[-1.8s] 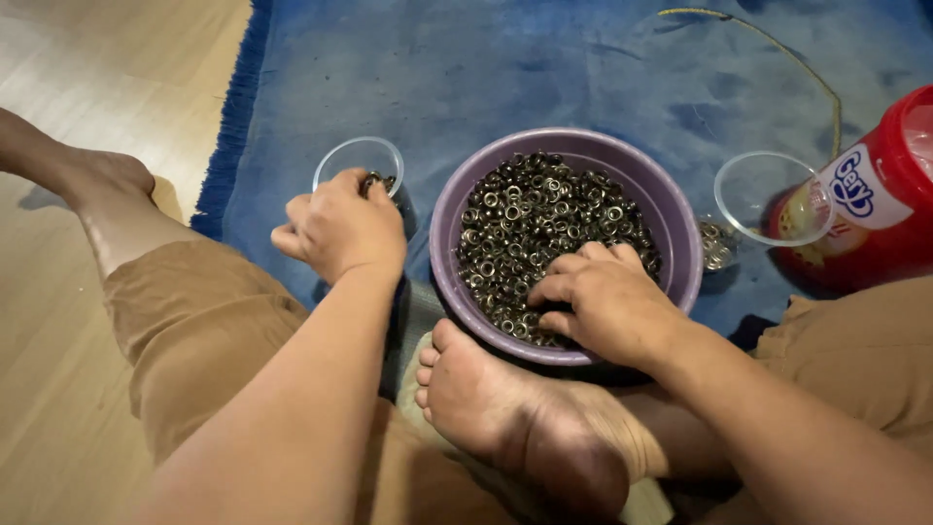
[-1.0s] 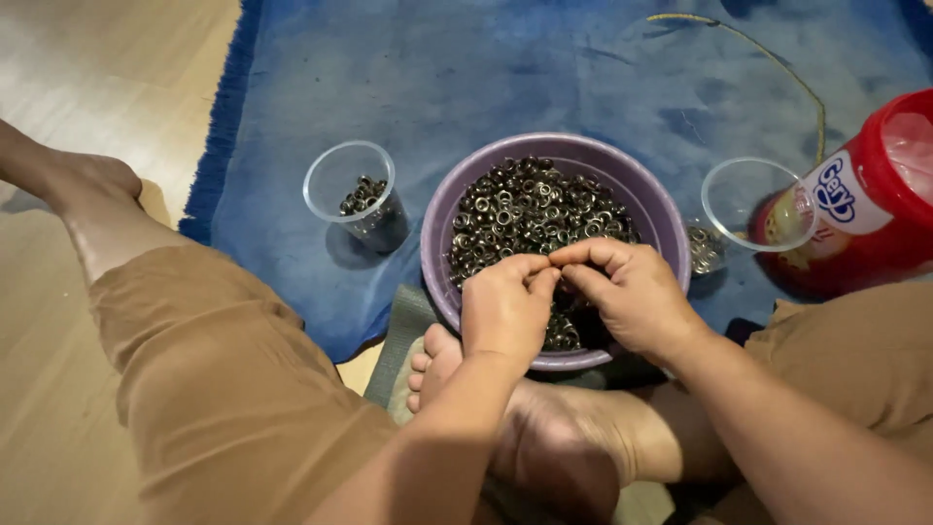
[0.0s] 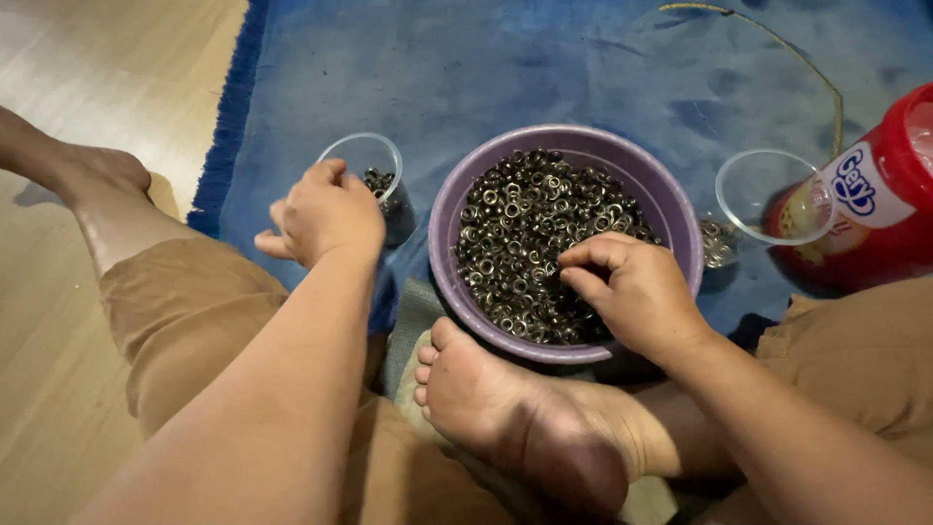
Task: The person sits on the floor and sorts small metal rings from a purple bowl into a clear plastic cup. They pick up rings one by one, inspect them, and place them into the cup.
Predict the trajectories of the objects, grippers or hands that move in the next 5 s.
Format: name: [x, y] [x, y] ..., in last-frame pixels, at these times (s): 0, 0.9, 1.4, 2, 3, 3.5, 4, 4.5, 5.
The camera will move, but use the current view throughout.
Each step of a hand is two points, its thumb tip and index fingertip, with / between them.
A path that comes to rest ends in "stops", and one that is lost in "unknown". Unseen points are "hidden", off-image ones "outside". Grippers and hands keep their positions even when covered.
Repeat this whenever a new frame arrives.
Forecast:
small metal ring: [553, 268] [566, 256] [404, 167] hidden hidden hidden hidden hidden hidden
small metal ring: hidden hidden [568, 262] [581, 242] hidden hidden hidden hidden hidden
small metal ring: hidden hidden hidden hidden hidden hidden [567, 266] [569, 257] [508, 224]
left hand: [346, 182]/[345, 172] [570, 259]/[561, 254] [397, 183]/[398, 172] [413, 199]/[397, 182] [374, 151]/[375, 143] [535, 259]/[539, 248] [569, 285]/[569, 276] [566, 272]/[562, 264] [504, 233]/[502, 225]
right hand: [566, 272]/[559, 264] [567, 267]/[556, 251] [582, 264]/[571, 253] [590, 247]/[582, 235] [546, 327]/[544, 311] [574, 278]/[567, 283] [573, 271]/[560, 258] [582, 260]/[571, 244] [577, 273]/[567, 261]

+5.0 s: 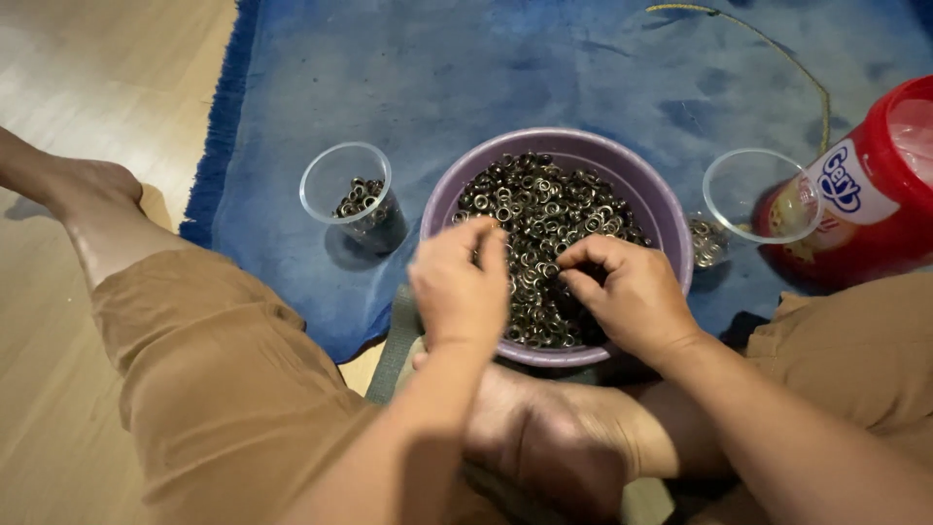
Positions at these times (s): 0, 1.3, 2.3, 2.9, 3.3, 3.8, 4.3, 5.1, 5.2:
small metal ring: [551, 270] [559, 252] [411, 189] hidden hidden hidden hidden hidden hidden
small metal ring: hidden hidden hidden [561, 257] [544, 262] [353, 172] hidden hidden hidden
small metal ring: hidden hidden hidden hidden hidden hidden [552, 258] [360, 184] hidden
left hand: [495, 235]/[492, 227] [550, 274]/[560, 264] [417, 204]/[410, 197] [442, 212]/[448, 213] [528, 256]/[536, 250] [346, 178]/[340, 176] [537, 262]/[535, 242] [365, 194]/[352, 188] [387, 197]/[379, 189]
right hand: [569, 273]/[559, 262] [564, 259]/[563, 226] [569, 272]/[565, 250] [564, 266]/[562, 243] [559, 260]/[550, 240] [533, 336]/[536, 318] [564, 261]/[555, 251] [539, 328]/[519, 309] [545, 319]/[532, 306]

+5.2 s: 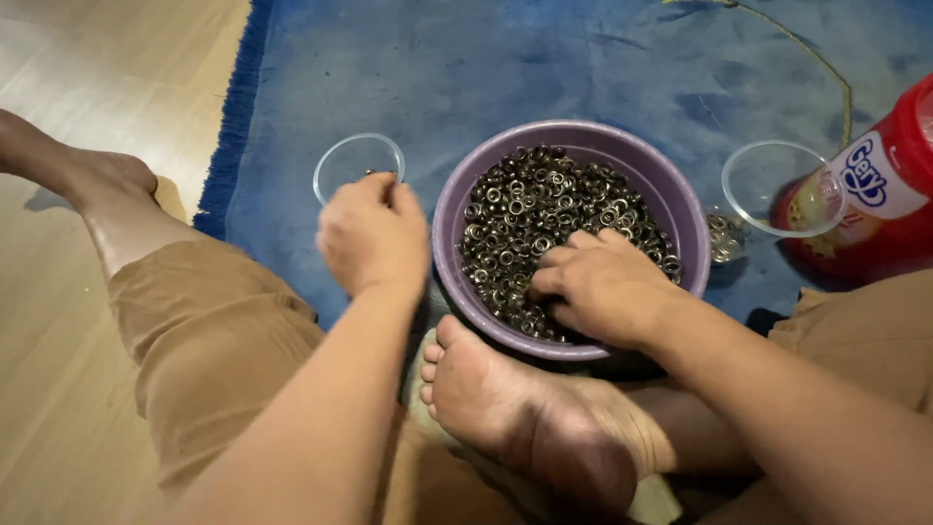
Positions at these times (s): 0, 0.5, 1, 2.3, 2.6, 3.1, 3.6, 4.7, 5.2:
small metal ring: hidden hidden hidden hidden hidden hidden hidden [560, 263] [575, 236]
left hand: [399, 191]/[391, 183] [575, 298]/[577, 289] [563, 268]/[570, 256] [569, 273]/[569, 252] [487, 212]/[494, 212] [362, 168]/[359, 166] [580, 248]/[564, 247] [364, 174]/[344, 176] [574, 250]/[573, 239]
right hand: [557, 314]/[543, 301] [583, 262]/[566, 257] [573, 255]/[570, 234] [571, 251]/[569, 241] [566, 256]/[552, 245] [562, 308]/[552, 293] [572, 260]/[574, 255] [570, 272]/[560, 257] [579, 245]/[577, 221]

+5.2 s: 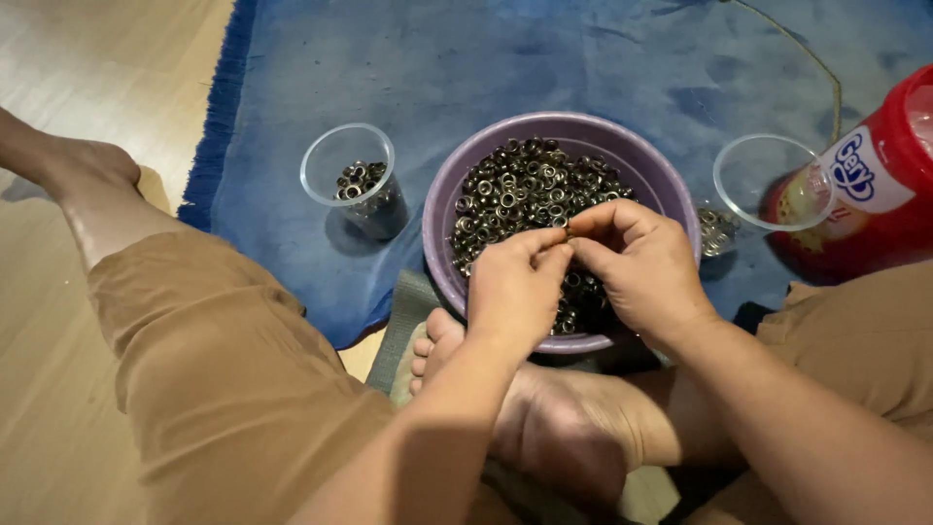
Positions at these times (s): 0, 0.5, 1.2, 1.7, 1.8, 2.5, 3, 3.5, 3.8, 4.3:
left hand: [567, 247]/[567, 236] [417, 185]/[419, 188] [551, 237]/[545, 231] [564, 253]/[559, 241] [563, 254]/[557, 241] [551, 244]/[554, 241] [555, 246]/[554, 242] [352, 152]/[338, 160] [339, 155]/[337, 156] [564, 260]/[564, 254]
right hand: [573, 242]/[571, 218] [567, 290]/[561, 274] [570, 254]/[565, 242] [564, 273]/[566, 259] [559, 276]/[563, 263] [570, 245]/[569, 228] [569, 247]/[567, 232] [569, 279]/[569, 275] [569, 261]/[565, 260] [573, 249]/[562, 240]

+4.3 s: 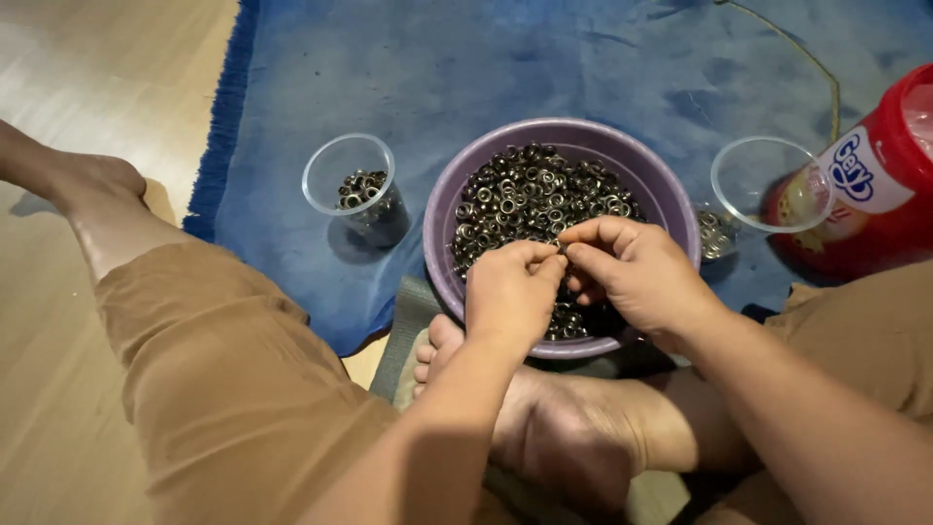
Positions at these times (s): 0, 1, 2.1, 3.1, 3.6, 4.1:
left hand: [561, 263]/[561, 256] [563, 255]/[565, 257] [570, 269]/[573, 269] [569, 261]/[572, 260] [485, 225]/[502, 228] [329, 166]/[321, 167]
right hand: [570, 252]/[559, 243] [573, 250]/[568, 238] [580, 258]/[567, 242] [690, 185]/[676, 173] [574, 264]/[566, 244] [557, 304]/[563, 297]

